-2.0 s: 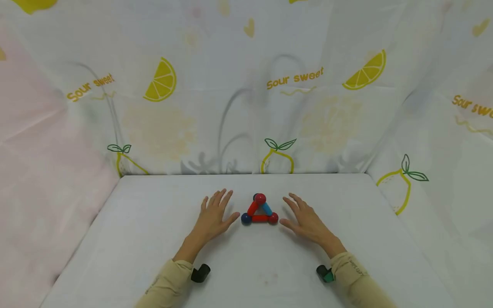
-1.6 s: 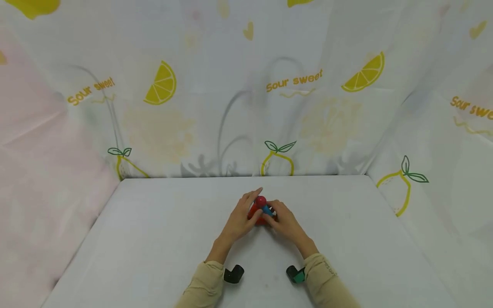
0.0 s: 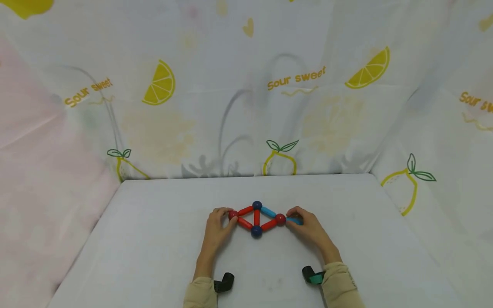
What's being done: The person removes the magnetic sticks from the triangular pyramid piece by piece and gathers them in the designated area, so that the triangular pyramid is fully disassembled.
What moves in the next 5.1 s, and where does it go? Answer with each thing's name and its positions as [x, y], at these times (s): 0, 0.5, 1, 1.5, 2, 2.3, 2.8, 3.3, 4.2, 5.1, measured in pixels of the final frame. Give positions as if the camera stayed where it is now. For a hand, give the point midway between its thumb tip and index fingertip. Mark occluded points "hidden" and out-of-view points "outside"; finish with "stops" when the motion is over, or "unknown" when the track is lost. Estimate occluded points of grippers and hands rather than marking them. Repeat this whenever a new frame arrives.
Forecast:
red magnetic ball: [233, 216] [232, 218] [234, 218] [236, 221] [236, 221] [233, 214] [236, 192] stops
red magnetic ball: [280, 220] [282, 219] [283, 219] [290, 223] stops
red magnetic stick: [245, 224] [244, 225] [246, 227] [248, 226] [247, 227] [247, 227] [248, 228] [249, 228] [248, 229] [230, 215]
light blue magnetic stick: [294, 221] [294, 222] [294, 222] [301, 229] stops
light blue magnetic stick: [268, 212] hidden hidden hidden [278, 217] stops
left hand: [230, 214] [231, 217] [232, 219] [235, 220] [235, 220] [231, 212] [234, 191] [233, 200] [249, 233] [229, 217]
right hand: [283, 218] [244, 210] [240, 215] [248, 210] [243, 229] [243, 229] [252, 230] [252, 233] stops

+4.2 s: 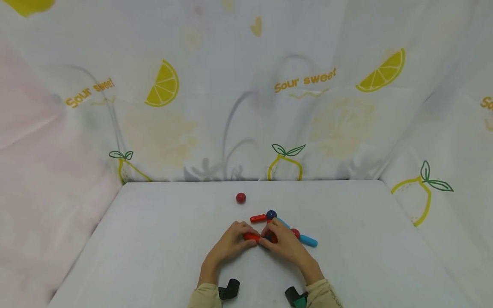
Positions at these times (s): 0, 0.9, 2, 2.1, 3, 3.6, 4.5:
dark blue magnetic ball: [271, 215] [271, 215] [270, 223] stops
dark blue magnetic ball: [267, 239] [270, 238] [273, 254] stops
red magnetic stick: [252, 237] [233, 221] stops
red magnetic stick: [258, 218] [258, 218] [259, 229] [258, 230] [249, 229] [231, 225] [233, 226]
red magnetic stick: [274, 239] [277, 240] [280, 249] stops
left hand: [253, 241] [233, 223] [257, 226] [258, 229] [249, 231] [230, 226] [230, 220]
right hand: [256, 240] [258, 242] [269, 224] [269, 225] [268, 226] [268, 226] [272, 230]

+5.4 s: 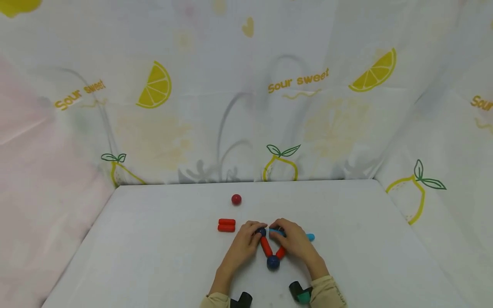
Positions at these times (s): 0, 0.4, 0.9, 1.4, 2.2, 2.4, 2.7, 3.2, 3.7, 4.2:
dark blue magnetic ball: [261, 232] [259, 233] [258, 231] [234, 210] [228, 200] [231, 201] [217, 214] stops
dark blue magnetic ball: [273, 263] [279, 258] hidden hidden [279, 246] [276, 245] stops
red magnetic stick: [266, 246] [268, 245] [268, 242] [266, 240] [268, 237] [266, 237] [262, 237] [259, 242] [258, 245] [248, 251]
light blue magnetic stick: [310, 237] [316, 237] [317, 238] [315, 234] [321, 244] [320, 246] [316, 244] stops
light blue magnetic stick: [277, 233] [288, 232] [287, 230] [286, 228] [293, 228] [293, 229] [290, 227] stops
left hand: [259, 231] [258, 233] [257, 229] [232, 208] [222, 198] [221, 199] [225, 206] [255, 243] [254, 247] [244, 251]
right hand: [266, 232] [271, 230] [262, 243] [260, 243] [268, 246] [266, 244] [263, 244] [260, 246] [263, 245] [264, 246]

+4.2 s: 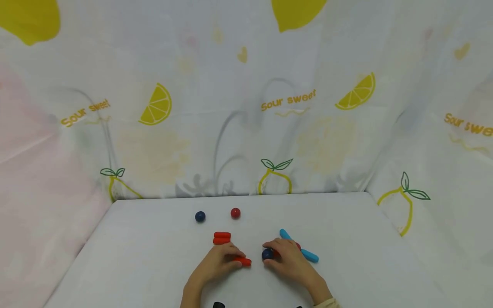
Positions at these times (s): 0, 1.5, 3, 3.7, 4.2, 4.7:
dark blue magnetic ball: [267, 255] [265, 252] [259, 253] [251, 215] [249, 212] [248, 212]
red magnetic stick: [243, 261] [221, 245] stops
red magnetic stick: hidden [277, 250] [270, 251] [267, 255] [263, 259] [267, 263]
light blue magnetic stick: [310, 256] [312, 257] [307, 260] [303, 259] [298, 261] [294, 253]
light blue magnetic stick: [285, 235] [285, 233] [279, 236] [275, 237] [270, 240] [265, 246]
left hand: [239, 262] [212, 245] [259, 253] [251, 217] [248, 212] [257, 236]
right hand: [259, 256] [267, 252] [261, 252] [257, 258] [253, 262] [252, 268]

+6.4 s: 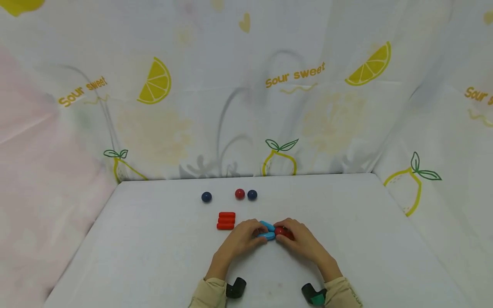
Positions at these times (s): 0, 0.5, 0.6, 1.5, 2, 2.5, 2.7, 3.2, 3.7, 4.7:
light blue magnetic stick: [267, 226] [266, 227] [266, 227] [267, 229] [267, 229] [263, 234] [263, 236] [260, 238] [247, 230] [227, 237]
light blue magnetic stick: [267, 235] [250, 231] [245, 230] [226, 230] stops
left hand: [262, 239] [246, 233] [240, 231] [221, 233] [222, 225] [261, 235] [261, 238] [258, 239] [244, 233] [221, 237]

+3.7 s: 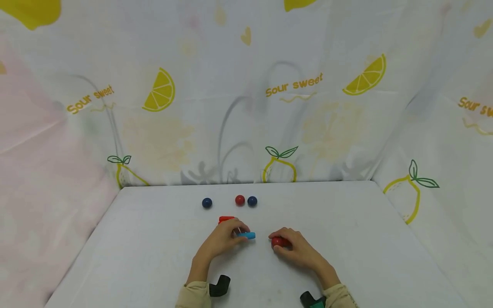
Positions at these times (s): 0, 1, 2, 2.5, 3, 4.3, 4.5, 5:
red magnetic ball: [277, 243] [276, 242] [276, 243] [273, 240] [269, 226] [261, 202] stops
light blue magnetic stick: [247, 235] [227, 242] stops
left hand: [244, 238] [221, 242] [258, 237] [272, 241] [268, 228] [272, 216] [278, 239] [278, 253]
right hand: [267, 243] [268, 243] [281, 245] [278, 244] [278, 244] [282, 245] [282, 247] [277, 250]

